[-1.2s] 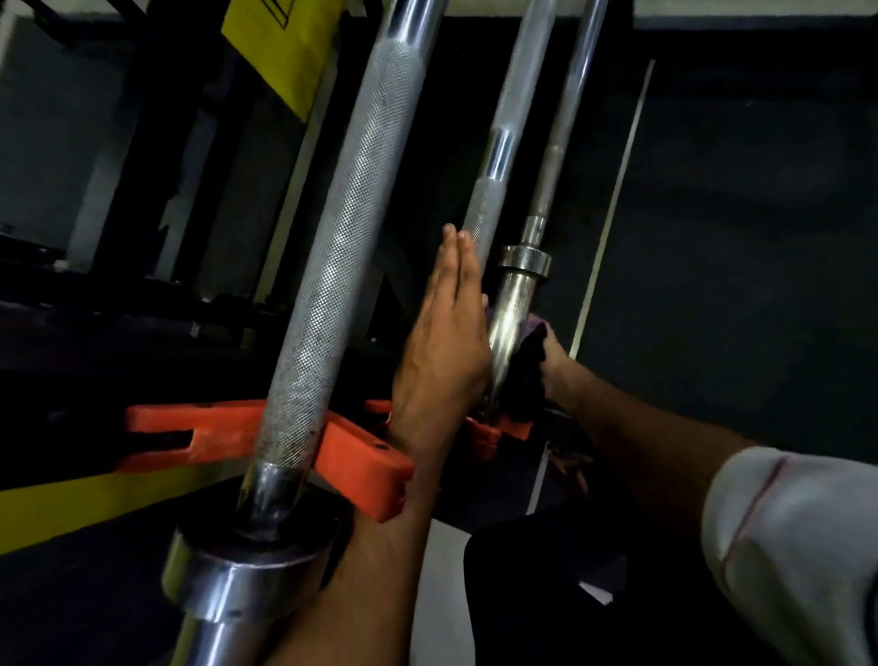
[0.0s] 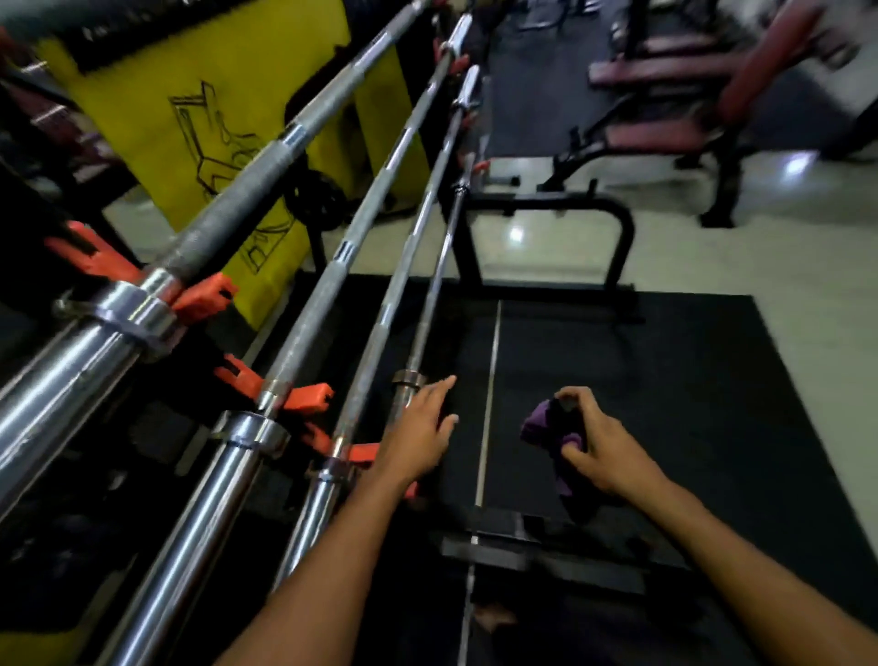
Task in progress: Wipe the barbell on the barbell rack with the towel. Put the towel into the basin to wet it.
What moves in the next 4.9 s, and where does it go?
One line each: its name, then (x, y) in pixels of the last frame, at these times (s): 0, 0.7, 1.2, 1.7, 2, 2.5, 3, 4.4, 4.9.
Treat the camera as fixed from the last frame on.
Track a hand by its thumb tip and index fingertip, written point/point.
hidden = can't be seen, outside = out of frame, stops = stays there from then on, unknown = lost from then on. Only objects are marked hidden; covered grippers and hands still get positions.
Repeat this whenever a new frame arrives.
purple towel: (560, 442) outside outside outside outside outside outside outside outside
left hand: (452, 417)/(450, 377) (865, 572)/(877, 543) outside outside outside outside outside outside outside
right hand: (568, 447)/(557, 404) outside outside outside outside outside outside outside outside

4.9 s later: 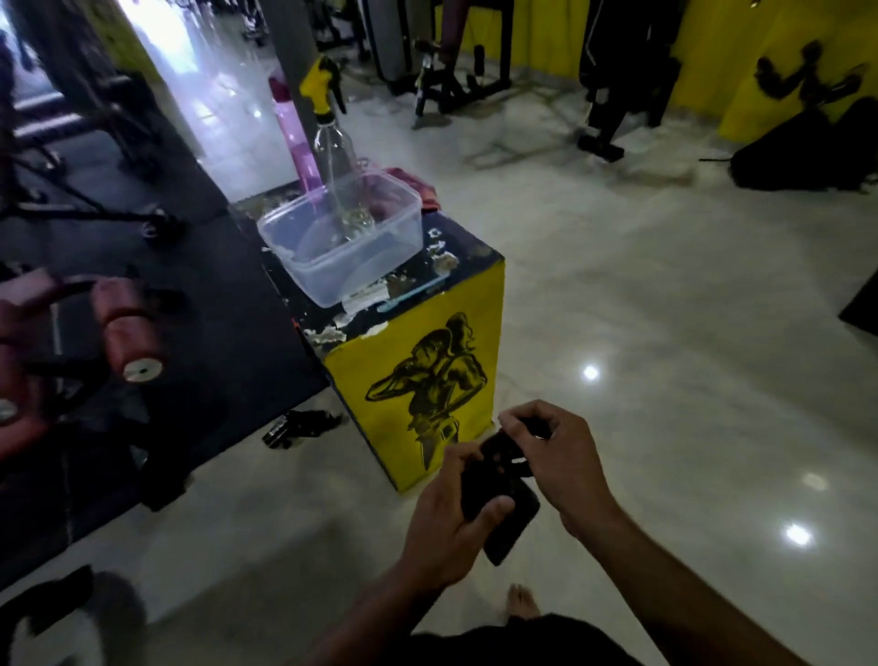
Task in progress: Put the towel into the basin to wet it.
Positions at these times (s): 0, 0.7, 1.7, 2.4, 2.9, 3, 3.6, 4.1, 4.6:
purple towel: (502, 494) (473, 315) (438, 272) (271, 271) (328, 454) (309, 443) (214, 332) (316, 323) (289, 233)
left hand: (514, 482)/(484, 454) (459, 320)/(456, 313) (440, 279)/(421, 276) (305, 301)/(287, 294) (325, 466)/(284, 466) (291, 460)/(240, 454) (183, 370)/(158, 323) (274, 287)/(259, 264) (230, 174)/(237, 169)
right hand: (499, 412)/(499, 417) (495, 292)/(494, 290) (450, 247)/(459, 246) (153, 144)/(195, 185) (327, 417)/(310, 429) (302, 395)/(269, 402) (224, 283)/(199, 285) (242, 299)/(253, 308) (322, 219)/(313, 227)

